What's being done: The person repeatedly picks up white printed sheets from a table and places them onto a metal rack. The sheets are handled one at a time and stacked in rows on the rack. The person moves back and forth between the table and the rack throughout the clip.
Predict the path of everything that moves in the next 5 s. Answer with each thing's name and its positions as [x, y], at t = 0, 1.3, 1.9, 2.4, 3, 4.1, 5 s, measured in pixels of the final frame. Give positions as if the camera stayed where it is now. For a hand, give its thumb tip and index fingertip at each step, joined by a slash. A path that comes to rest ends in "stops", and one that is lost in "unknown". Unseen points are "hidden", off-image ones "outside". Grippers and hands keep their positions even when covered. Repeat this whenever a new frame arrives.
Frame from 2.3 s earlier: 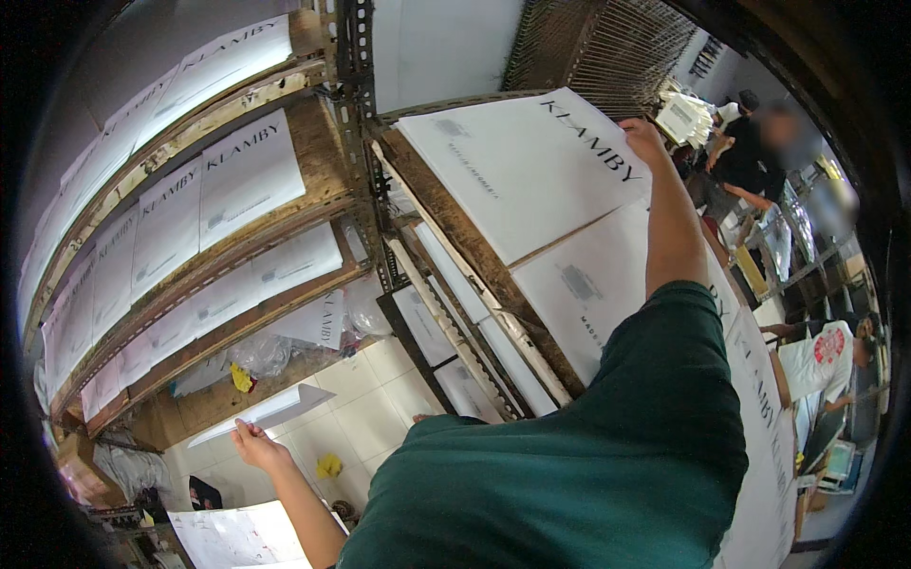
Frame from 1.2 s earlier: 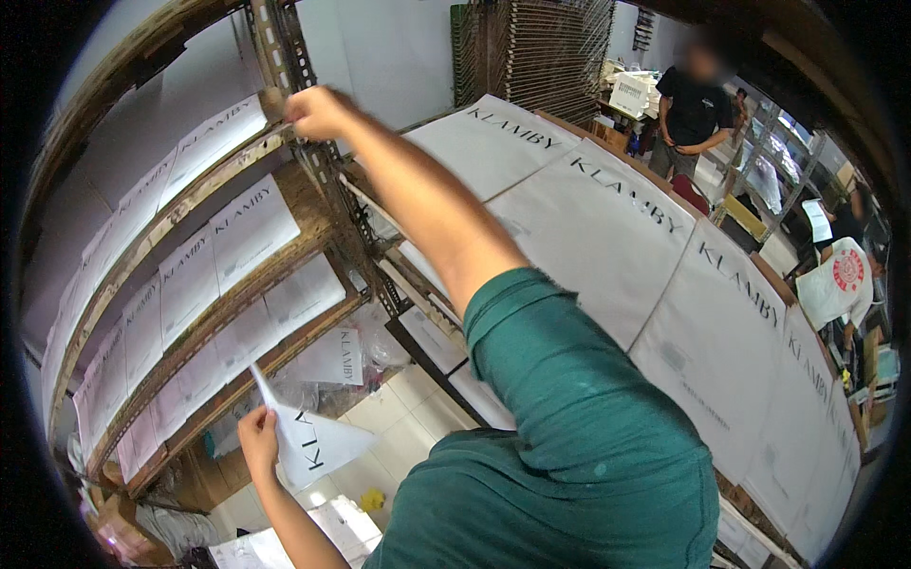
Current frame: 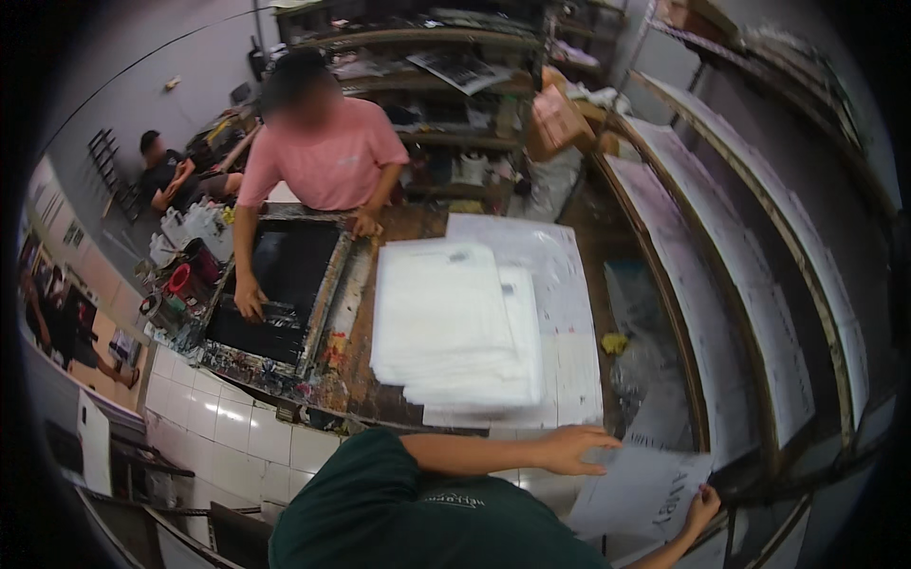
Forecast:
white KLAMBY printed sheet: [643, 491] [698, 454] [651, 506] [704, 482] [765, 530] outside outside
white KLAMBY printed sheet: hidden hidden [341, 269] [428, 317] [602, 293] [671, 439] [669, 453]
left hand: [600, 471]/[616, 446] [483, 334]/[489, 331] [461, 313]/[471, 321] [478, 322]/[471, 318] [582, 282]/[581, 282] [680, 393]/[672, 399] [675, 395]/[671, 400]
right hand: [696, 498]/[700, 487] [733, 462]/[739, 444] [711, 526]/[720, 509] [720, 482]/[729, 465] unknown

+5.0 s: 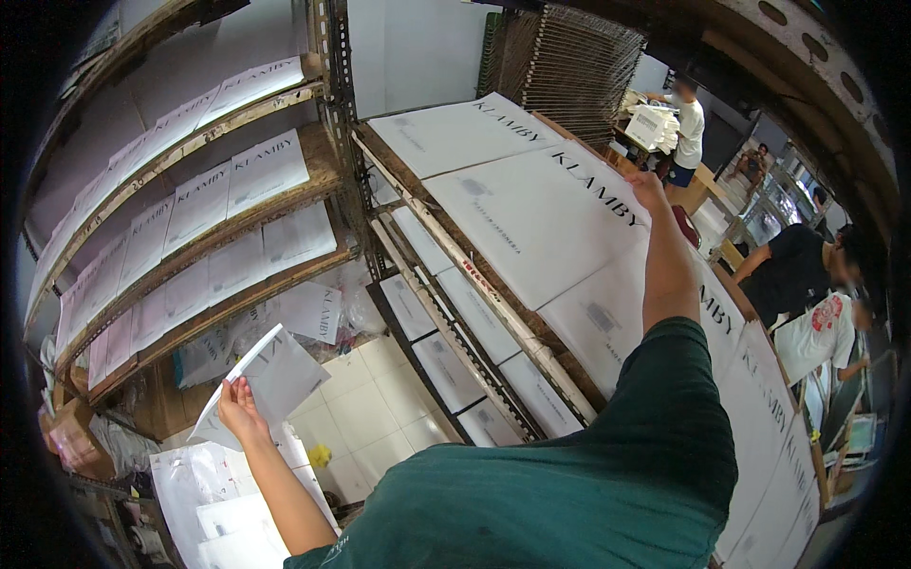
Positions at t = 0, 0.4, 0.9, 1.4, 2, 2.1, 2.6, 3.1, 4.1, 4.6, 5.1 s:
white KLAMBY printed sheet: [538, 220] [532, 221] [524, 216] [529, 212] [585, 266] stops
white KLAMBY printed sheet: [266, 384] [275, 377] [285, 378] [291, 375] [286, 341] [254, 339] [301, 502] [318, 400] [345, 388] [452, 424] [485, 458]
left hand: [221, 381]/[229, 381] [221, 380]/[228, 380] [227, 378]/[234, 377] [229, 376]/[238, 375] [224, 334]/[231, 328] [239, 335]/[246, 328] [315, 391]/[328, 381] [300, 551]/[304, 531] outside [326, 560]/[332, 547] outside
right hand: [636, 181]/[626, 174] [636, 183]/[628, 176] [627, 187]/[624, 187] [619, 182]/[618, 184] [253, 254]/[256, 231] [269, 322]/[267, 292] [318, 361]/[308, 353] [309, 294]/[299, 282] [337, 363]/[329, 355] [442, 381]/[422, 364] [468, 370]/[448, 352]

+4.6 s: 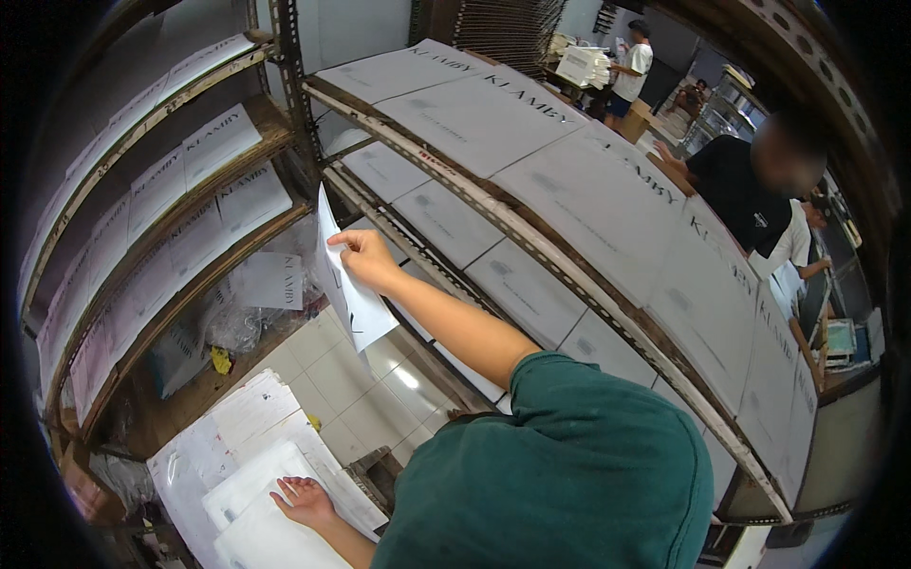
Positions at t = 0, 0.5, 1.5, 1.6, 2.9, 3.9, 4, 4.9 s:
white KLAMBY printed sheet: [352, 284] [402, 308] [316, 305] [317, 291] [551, 222] [561, 208] stops
white KLAMBY printed sheet: hidden outside [304, 542] [300, 538] [261, 431] [360, 412] [378, 417] [505, 441]
left hand: [270, 493]/[276, 479] [295, 523]/[291, 514] [275, 544]/[265, 544] [271, 543]/[259, 542] [208, 421]/[186, 401] [324, 346]/[312, 346] [346, 365]/[336, 363] [423, 517]/[406, 518]
right hand: [349, 260]/[330, 247] [378, 259]/[358, 244] [298, 236]/[266, 231] [304, 218]/[271, 215] [620, 152]/[609, 148] [301, 351]/[310, 338] [322, 363]/[341, 368] [424, 365]/[410, 361]

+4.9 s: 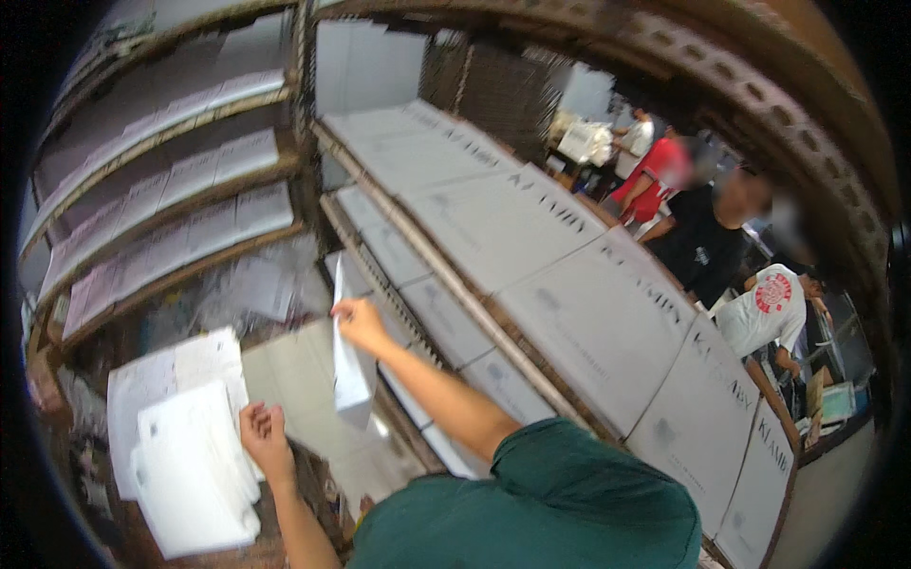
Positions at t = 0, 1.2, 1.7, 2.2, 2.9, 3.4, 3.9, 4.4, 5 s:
white KLAMBY printed sheet: [352, 356] [356, 348] [353, 344] [346, 347] [330, 367] [307, 381] [274, 317] [574, 312] [584, 326]
white KLAMBY printed sheet: hidden hidden hidden hidden hidden [201, 553] [184, 459] [216, 387] [244, 372]
left hand: [277, 410]/[266, 404] [237, 450]/[245, 451] [244, 430]/[240, 428] [261, 427]/[258, 424] [230, 499]/[230, 500] [222, 526]/[222, 515] [159, 414]/[166, 402] [212, 370]/[228, 353] [227, 371]/[236, 362]
right hand: [344, 317]/[335, 310] [377, 289]/[367, 279] [363, 316]/[352, 305] [380, 325]/[364, 311] [354, 313]/[342, 300] [336, 307]/[322, 295] [319, 265]/[308, 253] [684, 247]/[670, 229] [661, 263]/[651, 262]

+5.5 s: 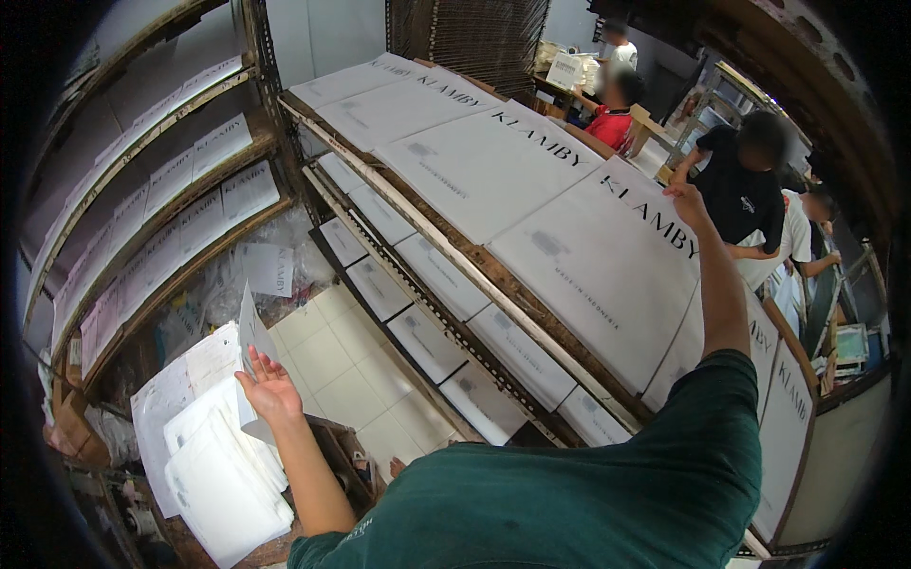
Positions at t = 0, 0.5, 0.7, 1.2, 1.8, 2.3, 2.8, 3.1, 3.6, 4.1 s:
white KLAMBY printed sheet: [487, 168] [487, 168] [481, 165] [464, 168] stops
white KLAMBY printed sheet: [256, 363] [257, 355] [256, 353] [262, 334] [326, 330] [377, 333] [388, 329] [366, 334] [381, 327] [376, 318]
left hand: [235, 374]/[244, 362] [238, 363]/[251, 346] [237, 364]/[251, 345] [243, 345]/[259, 329] [317, 346]/[338, 330] [345, 405]/[374, 399] [250, 493]/[254, 476] [250, 500]/[249, 484] [241, 466]/[244, 456] [248, 497]/[256, 492]
right hand: [680, 201]/[669, 193] [544, 188]/[555, 169] [524, 204]/[536, 180] [439, 153]/[461, 131] [336, 313]/[341, 311] [362, 294]/[361, 293] [369, 278]/[364, 273] [362, 295]/[352, 286] [382, 289]/[375, 280] [363, 284]/[357, 279]

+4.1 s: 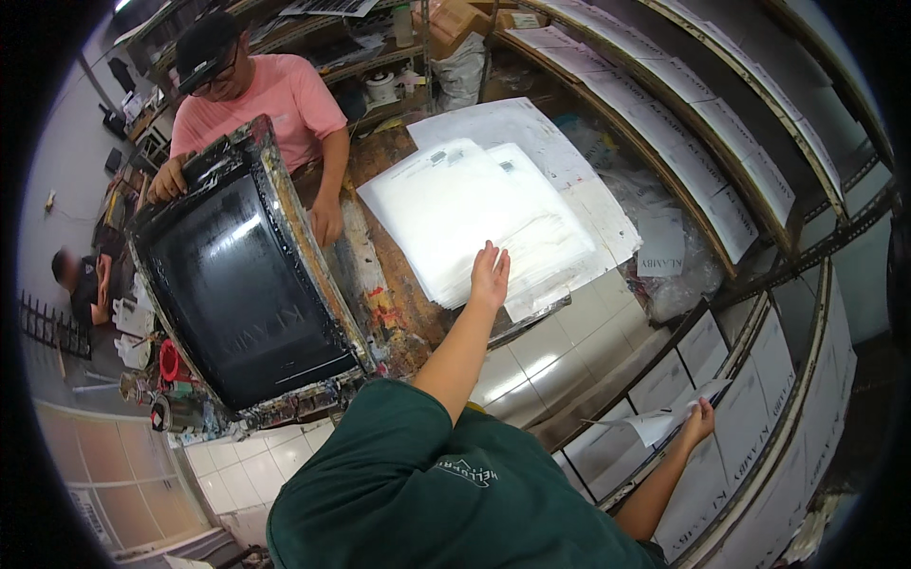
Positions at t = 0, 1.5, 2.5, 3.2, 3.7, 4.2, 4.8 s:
white KLAMBY printed sheet: [662, 417] [716, 423] hidden outside outside outside outside
white KLAMBY printed sheet: hidden [453, 223] [608, 357] [582, 421] [587, 406] [609, 384] [625, 445]
left hand: [490, 247]/[487, 250] [488, 189]/[510, 185] [625, 348]/[635, 356] [612, 373]/[609, 387] [630, 374]/[615, 388] [644, 368]/[626, 375] [662, 434]/[656, 411]
right hand: [696, 408]/[701, 400] [732, 456]/[747, 445] unknown

